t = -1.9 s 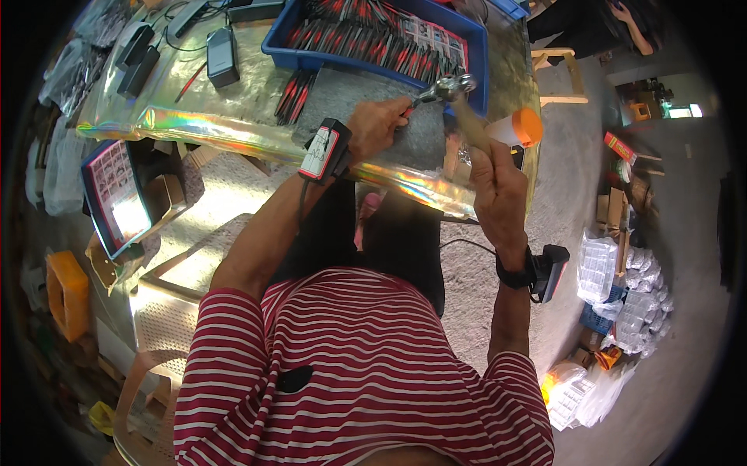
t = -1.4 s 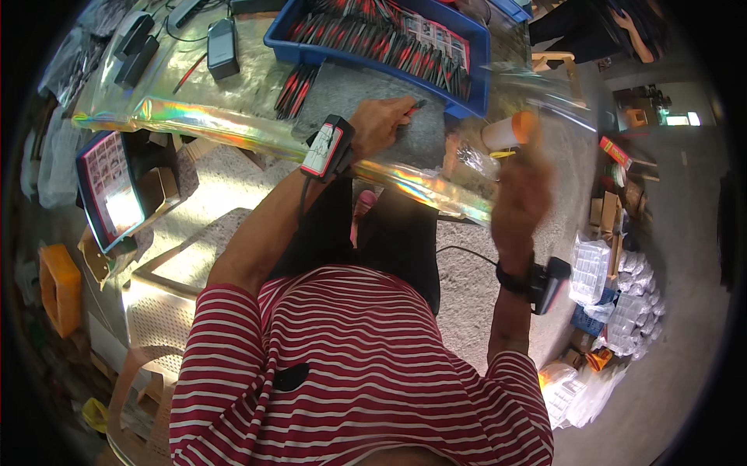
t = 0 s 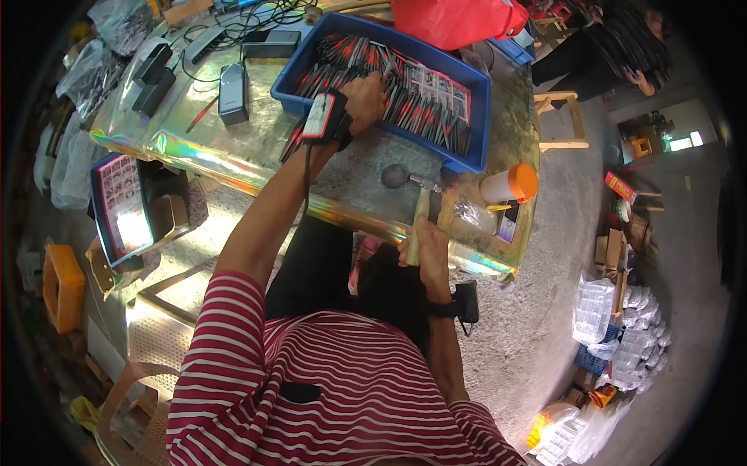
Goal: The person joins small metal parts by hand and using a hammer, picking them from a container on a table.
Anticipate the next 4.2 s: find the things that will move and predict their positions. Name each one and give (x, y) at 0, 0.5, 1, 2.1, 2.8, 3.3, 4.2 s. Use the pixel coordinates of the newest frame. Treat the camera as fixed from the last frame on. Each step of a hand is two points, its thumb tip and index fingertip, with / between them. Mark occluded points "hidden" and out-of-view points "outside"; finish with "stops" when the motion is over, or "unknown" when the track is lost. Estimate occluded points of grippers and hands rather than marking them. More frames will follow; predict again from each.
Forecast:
red and black tweezers: hidden hidden hidden (279, 133) (255, 140) (259, 142) (282, 140)
left hand: (376, 94)/(374, 86) (380, 98)/(377, 90) (290, 143)/(284, 140) (271, 146)/(271, 140) (258, 153)/(260, 150) (260, 149)/(263, 149) (286, 159)/(289, 158)
right hand: (424, 216)/(409, 232) (419, 220)/(421, 237) (432, 219)/(425, 240) (462, 215)/(462, 210) (455, 207)/(458, 206) (465, 203)/(465, 206) (457, 208)/(457, 210)

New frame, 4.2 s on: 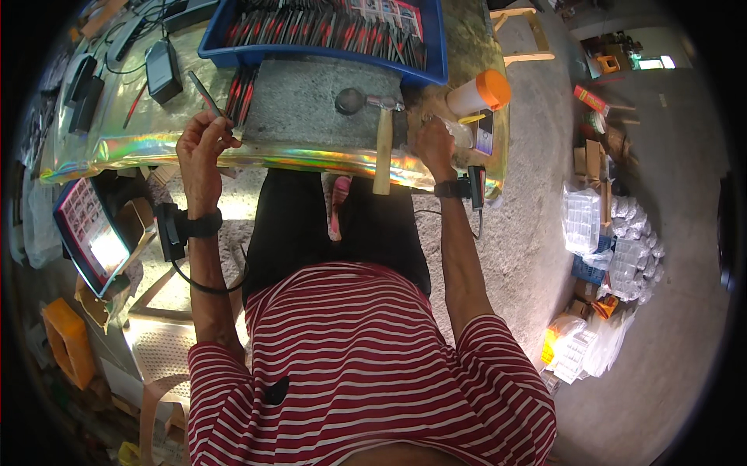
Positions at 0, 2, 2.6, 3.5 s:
red and black tweezers: (210, 101) (322, 116) (304, 111) (334, 79)
left hand: (219, 119)/(223, 117) (331, 114)/(335, 113) (328, 119)/(326, 113) (341, 90)/(341, 87)
right hand: (421, 127)/(421, 129) (372, 123)/(373, 125) (354, 132)/(349, 134) (404, 149)/(398, 143)

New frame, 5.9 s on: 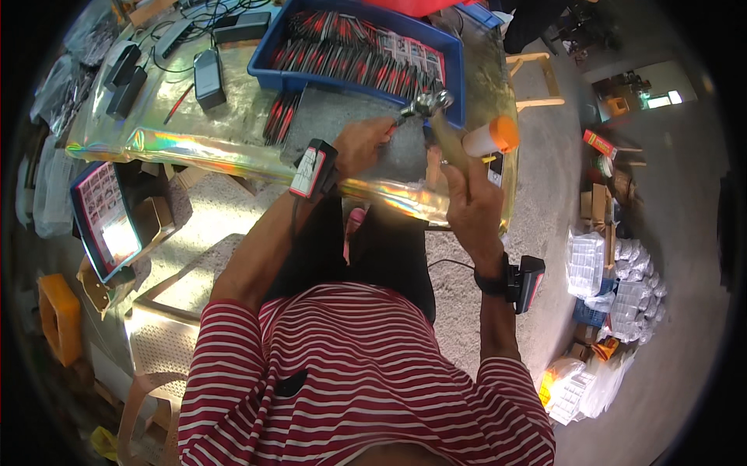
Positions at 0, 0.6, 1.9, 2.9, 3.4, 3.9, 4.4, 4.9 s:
wooden-handled hammer: (445, 136) (453, 148) (404, 182) stops
red and black tweezers: (391, 129) (390, 131) (325, 51) hidden hidden hidden hidden hidden
left hand: (381, 138)/(384, 132) (381, 138)/(381, 134) (330, 65)/(324, 58) (241, 132)/(240, 123) (226, 157)/(225, 151) (256, 131)/(255, 124) stops
right hand: (449, 174)/(455, 164) (450, 176)/(453, 176) (440, 199)/(433, 200) (443, 180)/(443, 177) stops

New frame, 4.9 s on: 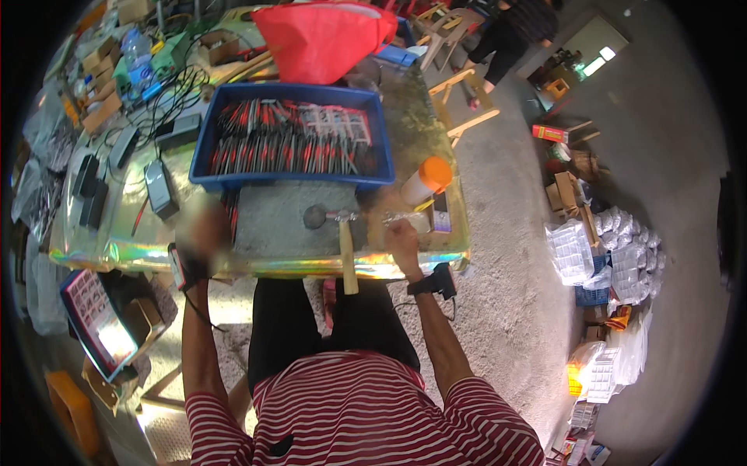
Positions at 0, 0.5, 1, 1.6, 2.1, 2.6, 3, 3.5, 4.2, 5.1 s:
red and black tweezers: hidden hidden (218, 214) (207, 208) (222, 219) (277, 220) (284, 228) (291, 227) (291, 227) (301, 195)
left hand: (212, 222)/(209, 220) (221, 217)/(216, 220) (213, 221)/(209, 221) (212, 222)/(211, 224) (235, 227)/(234, 222) (283, 220)/(286, 214) (290, 231)/(299, 224) (297, 229)/(304, 222) (310, 238)/(311, 235) (310, 204)/(311, 205)
right hand: (389, 230)/(390, 228) (386, 230)/(385, 228) (387, 226)/(385, 226) (387, 221)/(386, 223) (360, 219)/(360, 221) (328, 229)/(324, 228) (327, 239)/(321, 228) (330, 243)/(324, 228) (327, 252)/(326, 240) (365, 250)/(365, 247)

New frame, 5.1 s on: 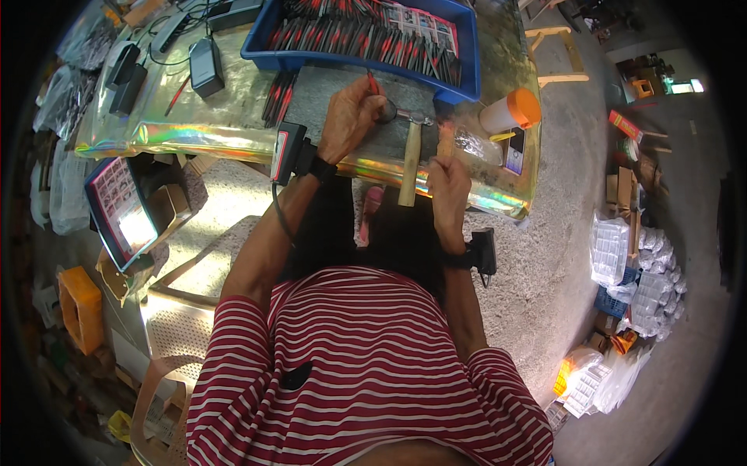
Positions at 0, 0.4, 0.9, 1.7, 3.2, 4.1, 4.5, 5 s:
wooden-handled hammer: (412, 153) (411, 153) (424, 145) (503, 77) (422, 141) (413, 144) stops
red and black tweezers: (373, 86) (378, 87) (393, 97) (397, 99) (361, 28) (339, 31) hidden hidden
left hand: (382, 98)/(383, 99) (383, 101)/(382, 98) (386, 105)/(389, 103) (389, 110)/(390, 104) (363, 42)/(361, 35) (339, 40)/(334, 38) (284, 58)/(285, 51) (253, 118)/(255, 112)
right hand: (431, 163)/(431, 161) (411, 168)/(403, 178) (427, 161)/(419, 169) (491, 139)/(501, 133) (429, 158)/(414, 171) (455, 169)/(448, 177) (463, 152)/(463, 150) (465, 147)/(466, 142)

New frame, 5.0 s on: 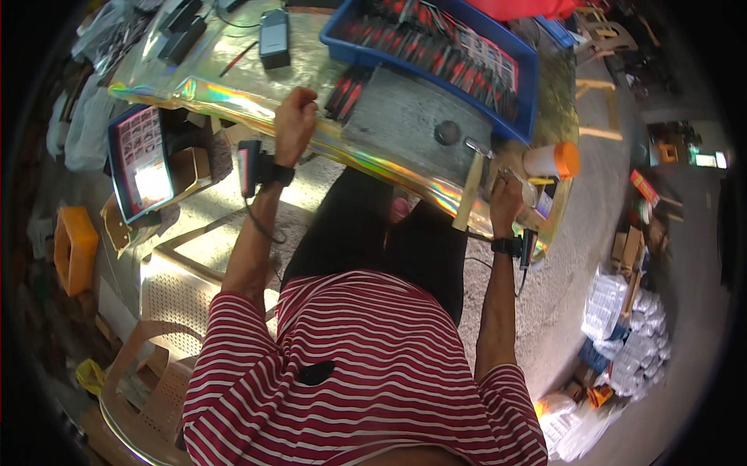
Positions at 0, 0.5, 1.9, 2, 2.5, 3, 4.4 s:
red and black tweezers: hidden (334, 89) (358, 99) (392, 116) (431, 132) (437, 141) (444, 103)
left hand: (312, 104)/(314, 98) (328, 87)/(325, 83) (362, 103)/(368, 103) (395, 118)/(402, 118) (435, 136)/(446, 138) (438, 141)/(448, 144) (450, 115)/(449, 116)
right hand: (502, 180)/(503, 176) (502, 174)/(506, 178) (514, 178)/(515, 175) (514, 177)/(515, 170) (474, 177)/(473, 163) (467, 178)/(468, 166) (484, 184)/(486, 177)

